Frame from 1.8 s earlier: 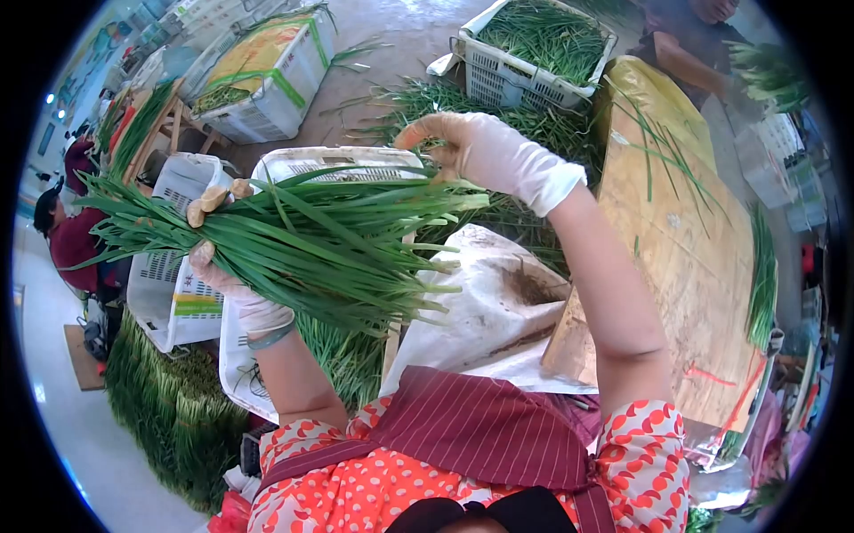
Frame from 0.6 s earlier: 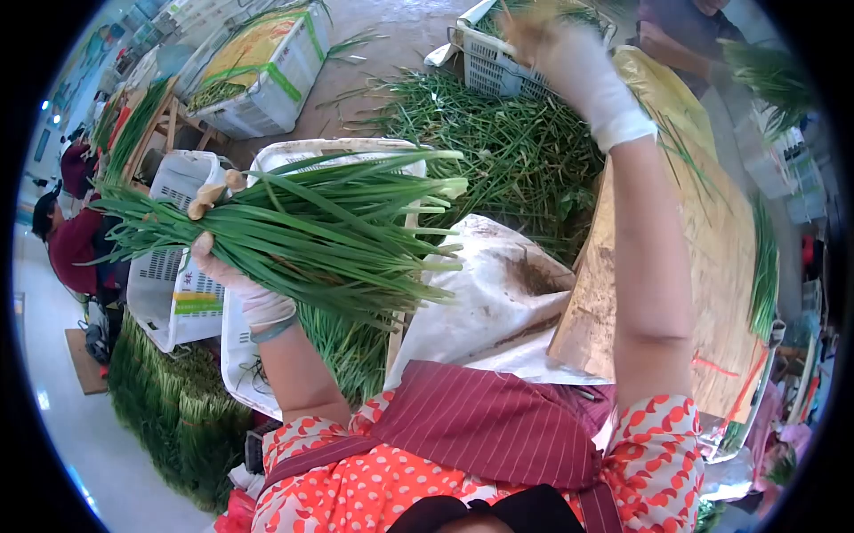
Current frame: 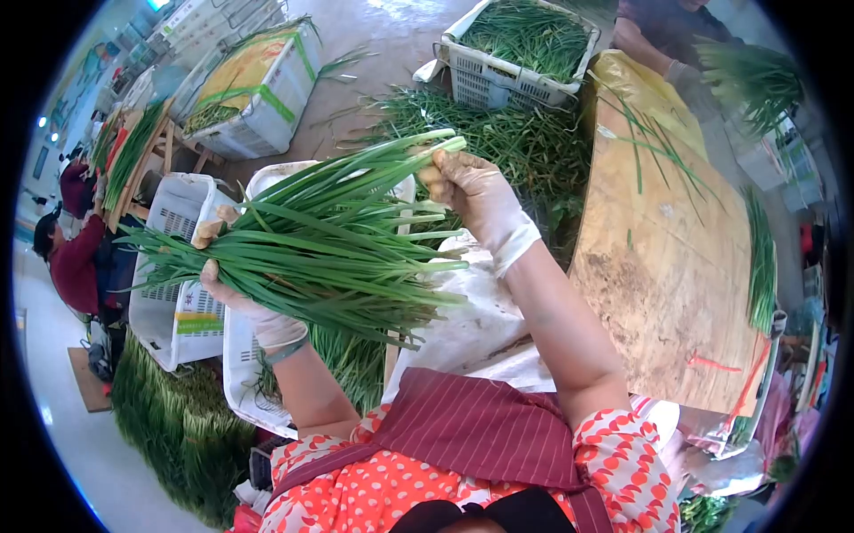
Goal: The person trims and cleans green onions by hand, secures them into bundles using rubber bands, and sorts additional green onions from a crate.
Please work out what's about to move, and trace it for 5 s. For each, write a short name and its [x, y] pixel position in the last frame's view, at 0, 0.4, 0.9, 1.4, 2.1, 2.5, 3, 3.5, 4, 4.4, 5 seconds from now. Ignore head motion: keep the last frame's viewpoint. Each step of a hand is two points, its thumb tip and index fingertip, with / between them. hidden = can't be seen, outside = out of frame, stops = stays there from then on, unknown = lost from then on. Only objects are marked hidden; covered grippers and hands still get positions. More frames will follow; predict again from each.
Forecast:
bunch of green onions: [304, 251] [303, 251] [296, 256] [295, 253] [292, 256] [294, 252] [292, 255] [296, 244] [292, 224] [297, 225] [307, 226]
left hand: [211, 265]/[203, 242] [206, 269]/[200, 245] [194, 278]/[186, 255] [197, 271]/[191, 243] [186, 275]/[179, 252] [188, 273]/[179, 254] [200, 255]/[199, 238] [199, 235]/[198, 215] [185, 223]/[188, 206] [194, 218]/[195, 205] [209, 208]/[211, 198]
right hand: [440, 154]/[422, 156] [424, 152]/[414, 166] [472, 144]/[460, 159] [443, 140]/[428, 151] [509, 136]/[496, 140] [455, 221]/[439, 220] [526, 160]/[506, 165] [544, 118]/[523, 108] [494, 154]/[471, 151] [446, 259]/[436, 216] [444, 187]/[413, 199]

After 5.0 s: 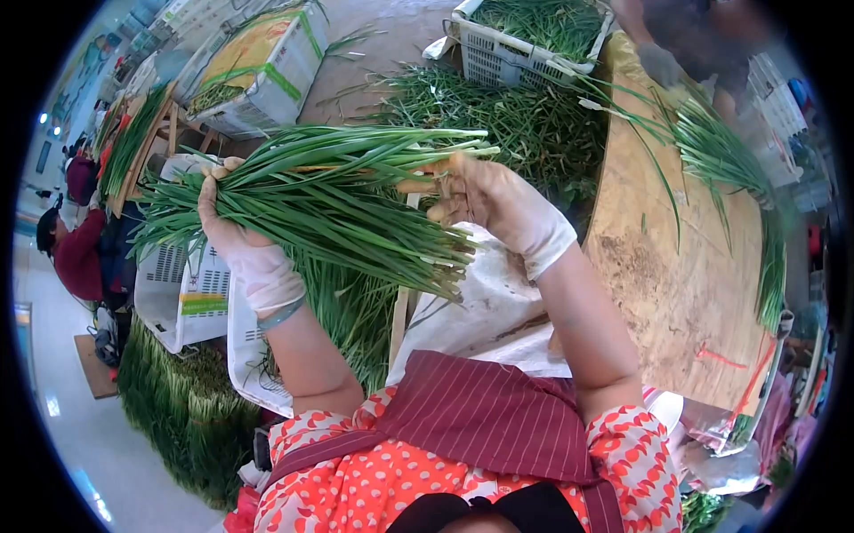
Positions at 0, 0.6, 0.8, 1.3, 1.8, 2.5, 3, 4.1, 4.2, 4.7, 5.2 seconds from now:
bunch of green onions: [310, 200] [310, 223] [311, 225] [314, 209] [321, 220] [334, 201] [350, 184] [310, 191] [311, 191] [308, 190] [313, 195]
left hand: [209, 185]/[212, 174] [241, 190]/[247, 166] [246, 184]/[253, 175] [238, 174]/[241, 166] [257, 190]/[265, 175] [243, 188]/[250, 169] [270, 175]/[283, 152] [198, 217]/[200, 189] [198, 214]/[201, 185] [192, 221]/[195, 193] [198, 216]/[199, 192]
right hand: [456, 159]/[422, 172] [513, 145]/[529, 175] [592, 116]/[580, 115] [470, 171]/[464, 166] [489, 107]/[483, 125] [426, 179]/[442, 159] [323, 285]/[317, 279] [546, 142]/[556, 122] [483, 173]/[484, 142] [550, 132]/[554, 117] [436, 233]/[424, 221]

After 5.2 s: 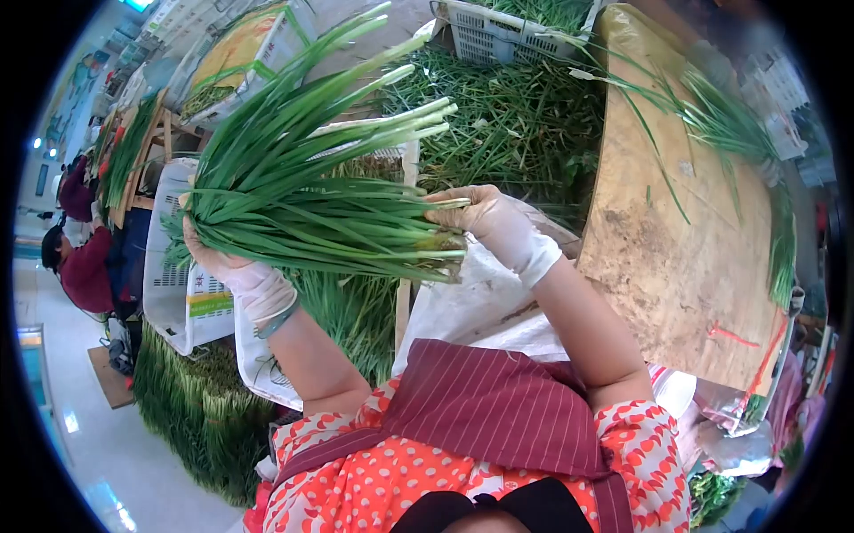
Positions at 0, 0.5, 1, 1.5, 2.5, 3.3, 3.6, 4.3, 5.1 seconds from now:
bunch of green onions: [300, 187] [304, 192] [319, 192] [319, 188] [313, 189] [300, 181] [305, 184] stops
left hand: [190, 219]/[189, 195] [194, 232]/[192, 204] [205, 216]/[205, 187] [211, 212]/[218, 178] [204, 213]/[209, 188] [205, 207]/[208, 185] [199, 211]/[197, 188] [204, 219]/[206, 201] [199, 219]/[195, 201]
right hand: [428, 216]/[417, 204] [511, 155]/[497, 144] [458, 92]/[451, 62] [514, 92]/[497, 78] [441, 197]/[434, 185] [431, 228]/[408, 178] [440, 176]/[436, 163] [564, 99]/[538, 91] [448, 157]/[444, 150]

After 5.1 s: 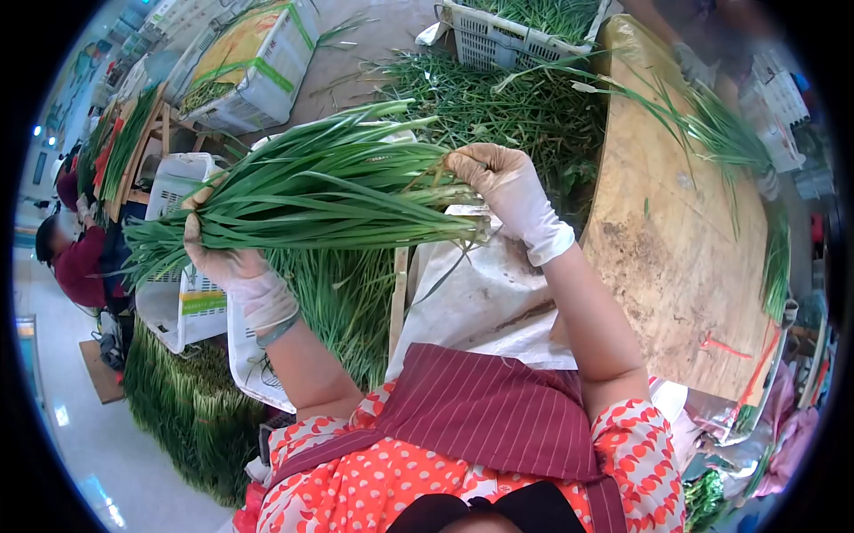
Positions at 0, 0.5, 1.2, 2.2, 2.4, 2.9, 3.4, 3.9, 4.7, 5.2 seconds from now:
bunch of green onions: [300, 193] [306, 200] [305, 195] [315, 194] [321, 192] [333, 182] [315, 184] [313, 186] [295, 173] [296, 173]
left hand: [194, 219]/[191, 201] [195, 220]/[198, 203] [205, 218]/[201, 199] [209, 213]/[206, 195] [209, 211]/[211, 195] [210, 198]/[209, 183] [191, 203]/[193, 182] [192, 207]/[189, 192] [186, 196]/[201, 168] [186, 187]/[194, 171]
right hand: [448, 165]/[444, 158] [507, 119]/[492, 115] [448, 147]/[431, 167] [435, 206]/[428, 187] [448, 194]/[439, 188] [468, 199]/[461, 192] [521, 117]/[509, 111] [480, 262]/[459, 194] [451, 226]/[425, 218] [569, 204]/[547, 209]

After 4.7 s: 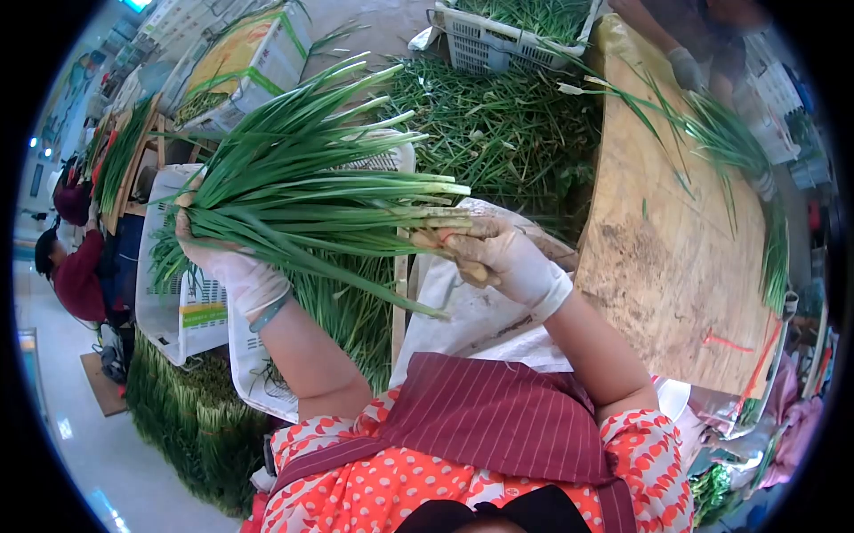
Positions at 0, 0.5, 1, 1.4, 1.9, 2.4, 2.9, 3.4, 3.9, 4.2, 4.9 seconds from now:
bunch of green onions: [294, 187] [294, 186] [224, 116] [325, 53] [352, 166] [335, 221] [314, 227] [309, 228] [307, 229] [305, 234] [298, 240]
left hand: [184, 212]/[197, 183] [183, 203]/[191, 186] [278, 85]/[278, 62] [394, 33]/outside [234, 151]/[244, 129] [217, 219]/[224, 199] [205, 231]/[213, 213] [194, 242]/[196, 221] [197, 246]/[197, 214] [198, 245]/[196, 218] [197, 244]/[202, 225]
right hand: [452, 236]/[426, 229] [569, 211]/[547, 216] [353, 181]/[402, 55] [404, 138]/[397, 102] [562, 120]/[553, 98] [609, 85]/[586, 89] [614, 116]/[611, 96] [457, 164]/[446, 158] [473, 119]/[456, 123] [539, 106]/[531, 96] [454, 86]/[431, 89]

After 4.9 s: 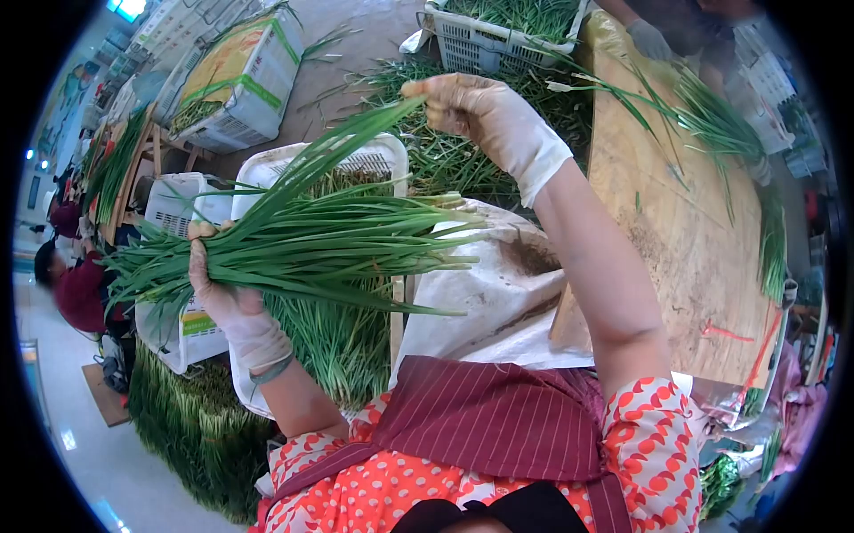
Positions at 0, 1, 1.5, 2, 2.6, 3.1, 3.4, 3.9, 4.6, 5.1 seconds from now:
bunch of green onions: [291, 243] [312, 225] [356, 210] [343, 199] [349, 190] [330, 198] [337, 196] [336, 188] [343, 193] [397, 214]
left hand: [193, 249]/[198, 230] [193, 247]/[187, 221] [217, 229]/[227, 206] [223, 215]/[235, 195] [224, 212]/[237, 189] [224, 223]/[237, 205] [229, 219]/[241, 203] [222, 224]/[232, 206] [220, 231]/[224, 206] [247, 204]/[257, 176]
right hand: [438, 86]/[416, 90] [478, 146]/[458, 125] [489, 64]/[455, 98] [486, 146]/[503, 127] [524, 135]/[501, 141] [595, 92]/[589, 78] [481, 157]/[466, 153] [593, 109]/[572, 109] [440, 137]/[437, 150] [479, 173]/[467, 190]

